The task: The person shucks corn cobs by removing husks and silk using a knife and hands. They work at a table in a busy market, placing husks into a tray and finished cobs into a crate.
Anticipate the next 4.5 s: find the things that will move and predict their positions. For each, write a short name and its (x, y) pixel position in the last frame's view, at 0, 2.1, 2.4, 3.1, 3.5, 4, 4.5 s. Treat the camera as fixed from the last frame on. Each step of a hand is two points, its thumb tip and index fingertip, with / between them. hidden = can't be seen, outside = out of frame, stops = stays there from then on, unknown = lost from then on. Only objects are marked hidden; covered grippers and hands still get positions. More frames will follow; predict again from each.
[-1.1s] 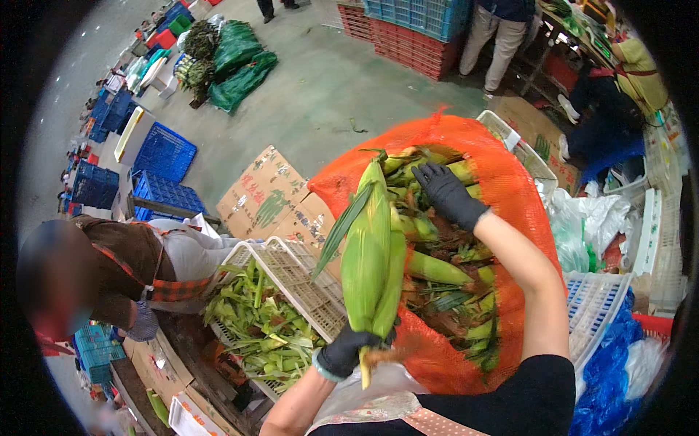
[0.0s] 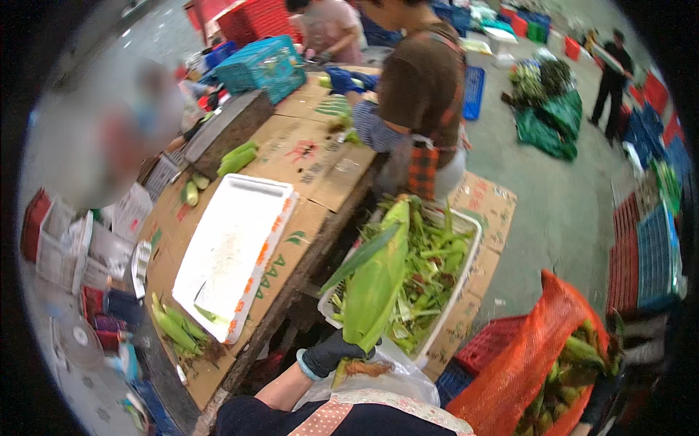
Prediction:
curved knife with white handle: hidden (176, 374) (165, 310) (236, 291) (258, 253) (264, 251) (255, 266)
ear of corn with long stalk and leaves: (377, 278) (148, 352) (164, 359) (146, 360) (202, 277) (207, 279) (207, 279)
left hand: (364, 354)/(375, 329) (167, 381)/(162, 366) (189, 389)/(174, 380) (156, 374)/(159, 377) (214, 303)/(216, 300) (203, 314)/(191, 303) (180, 330)/(175, 316)
right hand: (565, 369)/(581, 352) (201, 403)/(199, 404) (168, 301)/(162, 293) (264, 307)/(258, 292) (267, 261)/(263, 257) (280, 267)/(275, 261) (266, 291)/(269, 278)

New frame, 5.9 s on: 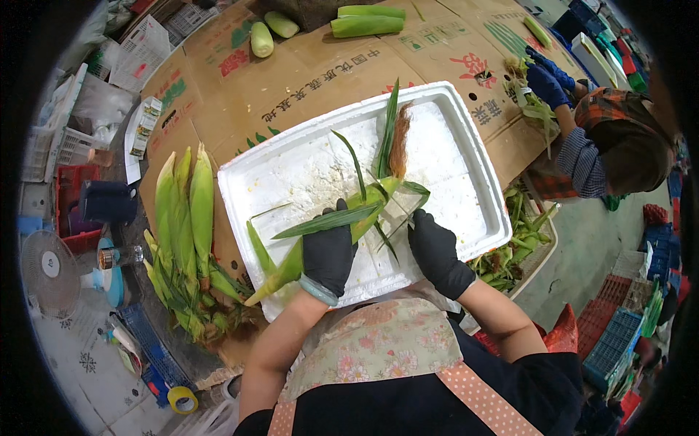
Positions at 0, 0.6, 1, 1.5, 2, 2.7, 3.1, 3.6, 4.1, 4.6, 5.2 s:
curved knife with white handle: (402, 209) (399, 191) (398, 196) (398, 191) (408, 196) (422, 189) (374, 177) (392, 203) (378, 215) (373, 206) (366, 199)
ear of corn with long stalk and leaves: (339, 229) (340, 211) (348, 220) (351, 207) (337, 225) (322, 211) (320, 190) (339, 219) (340, 224) (345, 220) (334, 218)
left hand: (353, 241)/(340, 203) (349, 234)/(340, 202) (348, 235)/(344, 214) (355, 237)/(346, 198) (347, 248)/(341, 190) (302, 224)/(300, 193) (330, 210)/(319, 192) (332, 244)/(323, 203) (348, 246)/(325, 215) (355, 250)/(330, 220) (347, 244)/(331, 215)
right hand: (413, 228)/(418, 223) (410, 220)/(409, 203) (417, 226)/(416, 203) (408, 213)/(407, 204) (419, 223)/(427, 213) (413, 217)/(415, 218) (367, 208)/(364, 207) (402, 238)/(409, 227) (397, 240)/(403, 233) (406, 233)/(407, 219) (396, 222)/(394, 213)

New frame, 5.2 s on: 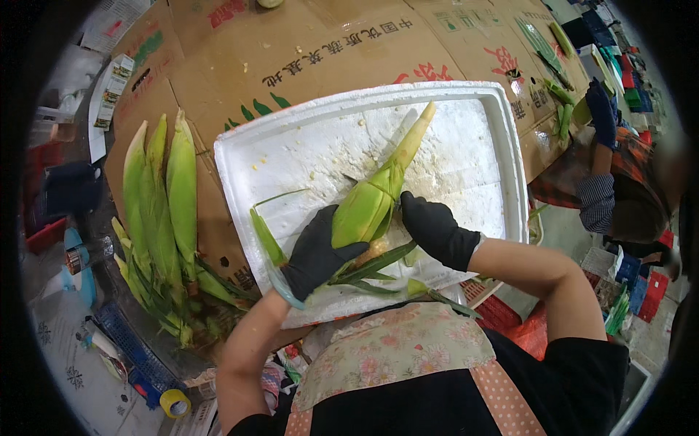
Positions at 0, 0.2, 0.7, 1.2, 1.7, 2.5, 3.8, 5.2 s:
curved knife with white handle: (384, 192) (385, 197) (368, 192) (351, 186) (490, 219) (433, 119) (354, 100) (384, 186)
ear of corn with long stalk and leaves: (358, 218) (363, 223) (372, 228) (146, 310) (280, 205) (402, 124) (404, 38) (404, 38)
long ear of corn in green husk: (157, 202) (157, 202) (157, 202) (157, 202) (157, 202) (157, 202) (204, 192) (346, 203)
left hand: (365, 244)/(344, 207) (370, 252)/(346, 217) (390, 264)/(364, 228) (183, 357)/(138, 336) (239, 263)/(275, 171) (314, 211)/(285, 182) (195, 242)/(205, 204) (334, 238)/(320, 202)
right hand: (410, 216)/(409, 206) (405, 216)/(407, 207) (399, 212)/(403, 204) (379, 215)/(381, 208) (438, 269)/(446, 251) (420, 166)/(416, 158) (366, 145)/(370, 120) (392, 225)/(403, 212)

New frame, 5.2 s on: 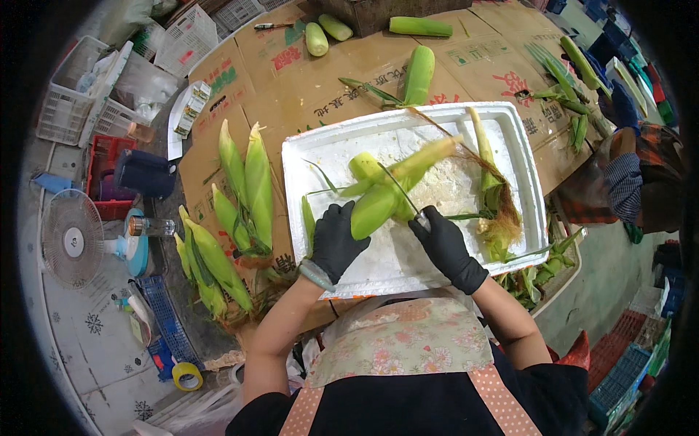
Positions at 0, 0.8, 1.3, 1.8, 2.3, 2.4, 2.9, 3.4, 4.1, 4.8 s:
curved knife with white handle: (404, 194) (410, 208) (398, 194) (414, 184) (437, 170) (404, 177) (383, 219) (366, 221) (470, 208) (364, 257)
long ear of corn in green husk: (374, 207) (383, 216) (381, 214) (309, 219) (362, 224) (367, 219) (365, 244) (373, 241) (364, 250) (385, 238)
left hand: (363, 238)/(352, 205) (378, 247)/(362, 209) (380, 239)/(364, 202) (357, 220)/(318, 167) (356, 254)/(344, 218) (373, 240)/(360, 204) (368, 234)/(372, 219) (392, 245)/(387, 218) (376, 252)/(370, 221) (405, 258)/(386, 226)
right hand: (411, 227)/(422, 218) (430, 227)/(433, 219) (416, 212)/(419, 206) (475, 222)/(480, 213) (433, 202)/(443, 188) (400, 205)/(411, 200) (411, 238)/(415, 228) (407, 229)/(405, 220) (476, 220)/(477, 209) (416, 260)/(411, 248)

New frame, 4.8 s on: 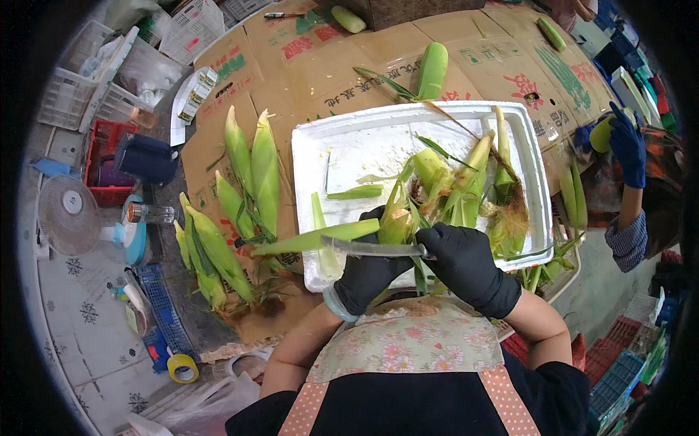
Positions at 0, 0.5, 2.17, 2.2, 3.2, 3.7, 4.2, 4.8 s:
curved knife with white handle: (377, 249) (380, 228) (448, 133) (436, 163) (409, 188) (413, 197) (394, 183) (455, 201)
long ear of corn in green husk: (393, 231) (398, 227) (468, 67) (527, 44) stops
plump ear of corn in green husk: (265, 172) (265, 172) (263, 164) (264, 164) (379, 195) (387, 194) (382, 191) (361, 205)
left hand: (418, 251)/(399, 218) (416, 246)/(397, 220) (281, 184)/(256, 171) (282, 186)/(256, 172) (383, 223)/(366, 193) (390, 231)/(373, 204) (393, 227)/(372, 204) (381, 224)/(352, 173)
right hand: (430, 254)/(425, 241) (432, 232)/(430, 224) (437, 162)/(431, 149) (426, 177)/(422, 165) (424, 216)/(433, 210) (443, 220)/(440, 212) (421, 205)/(421, 196) (461, 224)/(469, 207)

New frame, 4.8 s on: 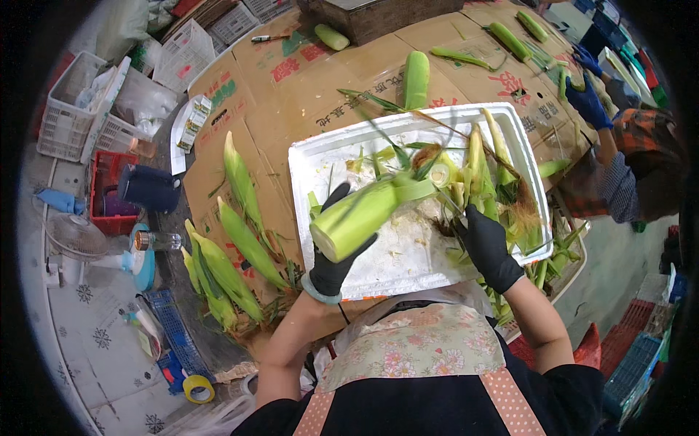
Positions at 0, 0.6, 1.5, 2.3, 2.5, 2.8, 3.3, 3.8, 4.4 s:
curved knife with white handle: (451, 207) (394, 188) (367, 223) (455, 136) (461, 115) (418, 214) (391, 195) (350, 225) (461, 224)
plump ear of corn in green husk: (355, 220) (364, 238) (377, 249) (423, 144) (410, 86) (482, 65) stops
ear of corn in green husk: (249, 242) (249, 242) (249, 242) (249, 242) (247, 236) (249, 230) (364, 206) (363, 236) (354, 258)
left hand: (378, 236)/(347, 189) (375, 246)/(367, 221) (394, 258)/(382, 226) (319, 198)/(313, 183) (255, 234)/(230, 237) (247, 236)/(255, 225) (386, 236)/(354, 200) (383, 266)/(358, 227) (368, 288)/(349, 246)
right hand: (459, 229)/(466, 212) (407, 215)/(412, 211) (420, 228)/(418, 218) (458, 165)/(441, 166) (446, 149)/(437, 140) (416, 221)/(415, 199) (426, 218)/(428, 204) (395, 218)/(390, 209) (455, 235)/(462, 222)

